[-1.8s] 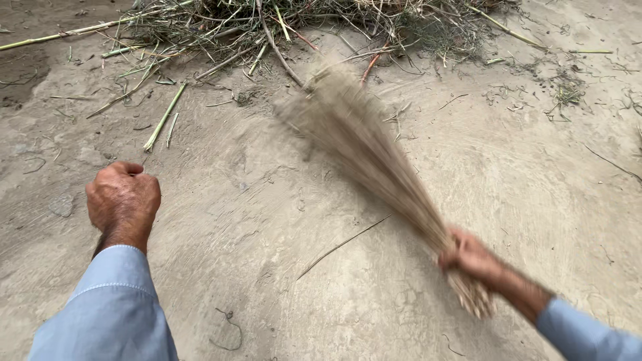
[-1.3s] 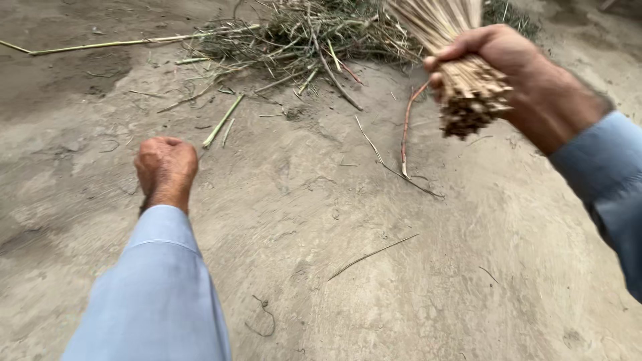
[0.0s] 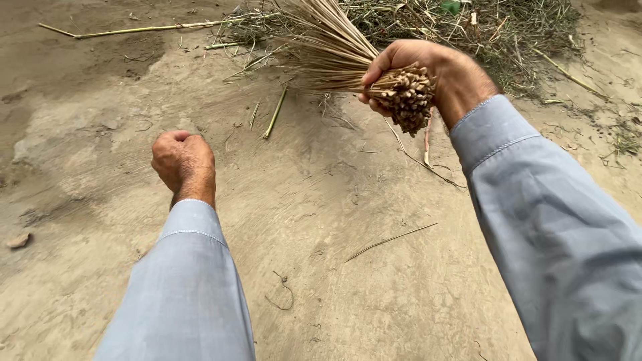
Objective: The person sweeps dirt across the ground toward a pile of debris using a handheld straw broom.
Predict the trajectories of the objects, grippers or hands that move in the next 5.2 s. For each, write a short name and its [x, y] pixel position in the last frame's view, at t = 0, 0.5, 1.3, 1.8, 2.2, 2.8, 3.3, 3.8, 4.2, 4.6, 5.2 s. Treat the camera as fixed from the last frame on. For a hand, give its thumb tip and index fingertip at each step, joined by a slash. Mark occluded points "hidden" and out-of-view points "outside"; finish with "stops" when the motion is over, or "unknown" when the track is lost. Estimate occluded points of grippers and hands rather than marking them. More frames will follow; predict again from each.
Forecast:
straw hand broom: [351, 65] [333, 101] [519, 22] [400, 47] [516, 74] [368, 110] [325, 156] [471, 128] [322, 214] [469, 146] [416, 34]
short thick green stalk: [275, 113] [273, 124] [391, 103] stops
left hand: [188, 145]/[190, 139] [205, 143]/[207, 134] [216, 145]/[218, 136] [215, 152]/[217, 141] [193, 157]/[197, 151] [152, 137]/[157, 125] [143, 166]/[148, 156] [189, 160]/[195, 150] [188, 158]/[194, 151] [184, 163]/[191, 154] [164, 161]/[167, 152]
right hand: [366, 81]/[366, 86] [361, 119]/[359, 130] [532, 40]/[520, 54] [416, 54]/[417, 65] [544, 79]/[536, 91] [396, 176]/[399, 151] [380, 226]/[382, 200] [472, 198]/[478, 175] [420, 303]/[410, 263] [494, 210]/[499, 191] [444, 74]/[437, 67]

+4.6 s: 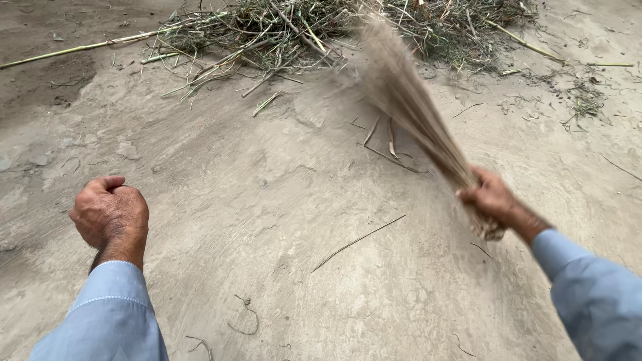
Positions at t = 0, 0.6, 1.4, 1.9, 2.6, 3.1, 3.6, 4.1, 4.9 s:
straw hand broom: [426, 130] [324, 24] [240, 69] [237, 46] [243, 112] [302, 114] [286, 65] outside [164, 53]
pile of grass and twigs: [346, 30] [346, 30] [346, 30] [346, 30] [346, 30] [346, 30] outside outside outside
left hand: [117, 194]/[124, 182] [88, 197]/[91, 186] [85, 211]/[89, 199] [144, 137]/[150, 126] [162, 27]/[177, 23] [212, 58]/[220, 53] [169, 39]/[174, 34] [174, 29]/[179, 25] [114, 16]/[121, 11]
right hand: [459, 194]/[463, 173] [359, 65]/[356, 57] [272, 103]/[279, 112] [292, 85]/[293, 88] [228, 159]/[245, 158] [310, 172]/[310, 174] [283, 122]/[292, 119] [310, 7]/[315, 7] [177, 167]/[195, 150]

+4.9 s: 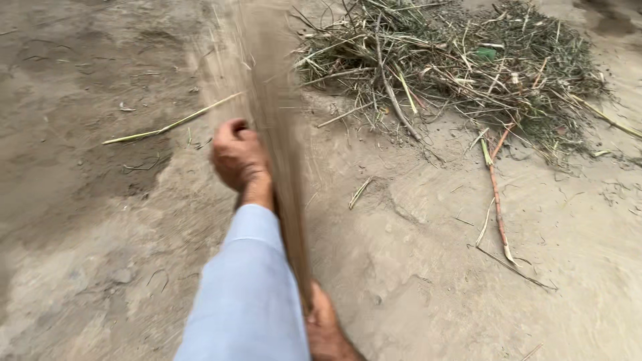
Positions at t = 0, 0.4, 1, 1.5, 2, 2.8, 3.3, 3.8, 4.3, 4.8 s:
straw hand broom: [276, 160] [309, 193] [196, 142] [294, 155] [301, 209] [492, 149] [400, 225] [511, 227] [361, 173] [350, 158]
long bent yellow-green stalk: [196, 114] [196, 114] [186, 120] [246, 90] [313, 54] [316, 66] stops
left hand: [236, 130]/[242, 123] [180, 165]/[179, 154] [188, 150]/[184, 133] [187, 167]/[186, 156] [215, 160]/[212, 145] [247, 166]/[252, 160] [279, 159]/[283, 153] [257, 165]/[262, 158] [271, 158]/[278, 152] [324, 174]/[312, 182]
right hand: [296, 305]/[305, 272] [300, 258]/[312, 249] [255, 286]/[246, 281] [295, 209]/[302, 204] [314, 285]/[320, 263] [472, 184]/[474, 183] [360, 305]/[373, 296] [474, 285]/[485, 279] [347, 245]/[360, 231] [351, 216]/[352, 212]

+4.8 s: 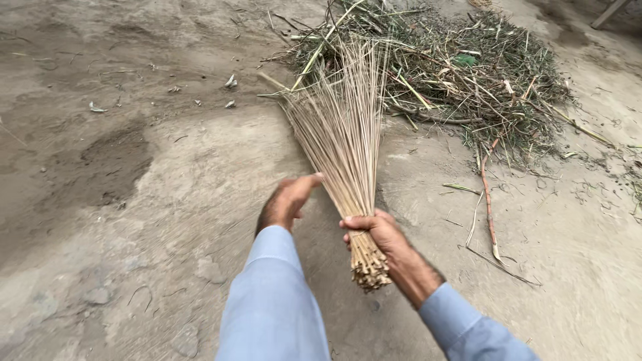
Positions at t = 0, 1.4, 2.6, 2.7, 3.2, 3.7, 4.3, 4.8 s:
straw hand broom: [346, 160] [302, 77] [209, 157] [235, 160] [382, 114] [360, 120] [229, 130] [331, 129]
left hand: [321, 177]/[306, 185] [353, 127]/[345, 125] [254, 226]/[231, 224] [277, 215]/[254, 213] [394, 178]/[373, 167] [386, 184]/[368, 180] [278, 204]/[258, 204] [335, 196]/[323, 190]
right hand: [349, 219]/[349, 215] [387, 153]/[360, 155] [546, 158]/[541, 159] [531, 165]/[527, 164] [515, 175]/[509, 169] [500, 178]/[501, 161] [505, 174]/[510, 152] [510, 177]/[517, 159]

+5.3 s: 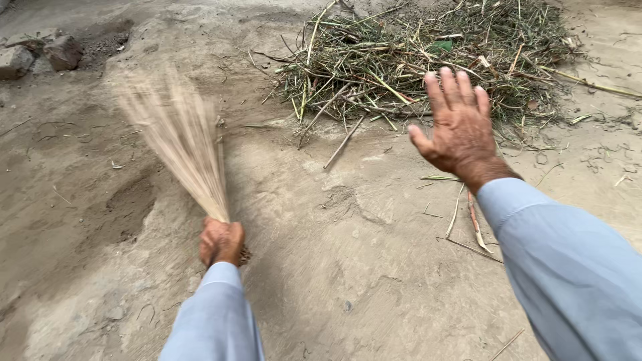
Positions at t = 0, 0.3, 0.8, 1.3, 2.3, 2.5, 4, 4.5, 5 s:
straw hand broom: [196, 165] [152, 194] [271, 151] [149, 193] [241, 172] [178, 179] [151, 176] [272, 158] [217, 156]
left hand: [228, 229]/[217, 228] [216, 234]/[202, 239] [280, 215]/[273, 207] [207, 233]/[194, 235] [262, 234]/[253, 225] [230, 234]/[213, 228] [223, 220]/[208, 222] [283, 209]/[278, 205] [241, 214]/[234, 205]
right hand: [411, 125]/[433, 73] [355, 122]/[372, 69] [386, 122]/[405, 72] [393, 119]/[415, 70] [410, 122]/[431, 77] [417, 117]/[441, 71] [440, 116]/[469, 73] [441, 122]/[467, 78] [373, 132]/[383, 83]

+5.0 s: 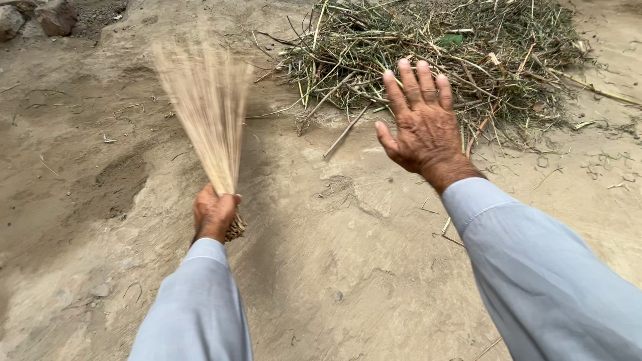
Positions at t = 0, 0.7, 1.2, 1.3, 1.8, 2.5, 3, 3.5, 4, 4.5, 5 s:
straw hand broom: [214, 135] [238, 147] [232, 139] [210, 143] [174, 168] [267, 135] [197, 138] [217, 145] [263, 131] [187, 140] [249, 148]
left hand: [236, 198]/[229, 188] [258, 194]/[248, 189] [243, 197]/[239, 187] [230, 197]/[223, 188] [226, 206]/[214, 208] [267, 202]/[263, 191] [221, 194]/[216, 189] [240, 181]/[234, 186] [264, 190]/[257, 177] [220, 196]/[209, 191] [261, 197]/[255, 191]
right hand: [378, 121]/[392, 70] [368, 120]/[384, 76] [378, 116]/[393, 71] [380, 117]/[395, 72] [389, 121]/[406, 78] [390, 116]/[406, 71] [388, 116]/[403, 72] [395, 127]/[410, 86] [388, 122]/[404, 79] [401, 117]/[421, 72] [391, 116]/[409, 70]

